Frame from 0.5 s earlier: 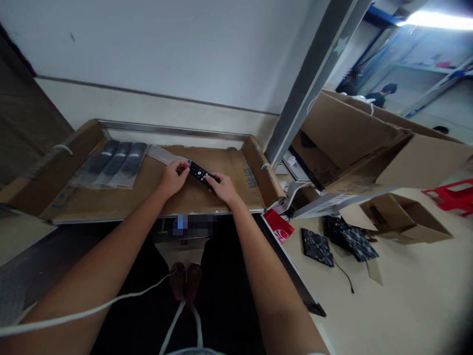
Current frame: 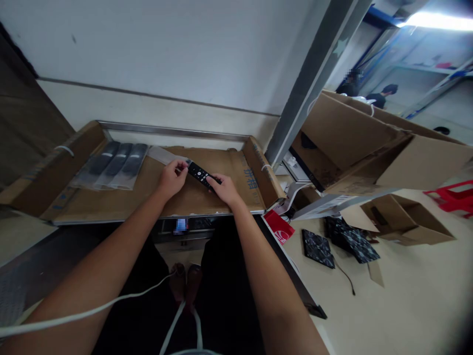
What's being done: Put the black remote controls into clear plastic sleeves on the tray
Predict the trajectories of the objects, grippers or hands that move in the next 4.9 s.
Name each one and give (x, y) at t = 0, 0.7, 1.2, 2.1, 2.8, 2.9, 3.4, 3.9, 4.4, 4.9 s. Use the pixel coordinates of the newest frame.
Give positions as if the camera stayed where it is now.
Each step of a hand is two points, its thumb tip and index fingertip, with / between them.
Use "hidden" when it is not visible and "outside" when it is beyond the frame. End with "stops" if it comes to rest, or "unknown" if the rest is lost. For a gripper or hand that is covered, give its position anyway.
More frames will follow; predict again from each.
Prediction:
black remote control: (203, 177) (205, 178) (201, 181) (202, 177) (196, 173) (193, 169) (190, 165) (189, 163) (184, 163) (189, 168)
clear plastic sleeve: (167, 158) (166, 161) (164, 161) (181, 156) (188, 160) (188, 160) (188, 161) (187, 162) (184, 164) (192, 172)
left hand: (186, 169)/(187, 167) (188, 171)/(186, 168) (184, 172)/(183, 174) (187, 173)/(188, 173) (192, 176)/(192, 175) (189, 175)/(189, 174) (186, 176)/(187, 174) (190, 181)/(191, 180) (185, 172)/(184, 172) (180, 169)/(181, 170)
right hand: (207, 177)/(204, 180) (212, 171)/(210, 179) (208, 176)/(203, 177) (209, 174)/(207, 184) (198, 170)/(198, 170) (195, 173)/(200, 173) (191, 178)/(200, 178) (198, 173)/(202, 175) (199, 176)/(199, 176) (216, 190)/(213, 190)

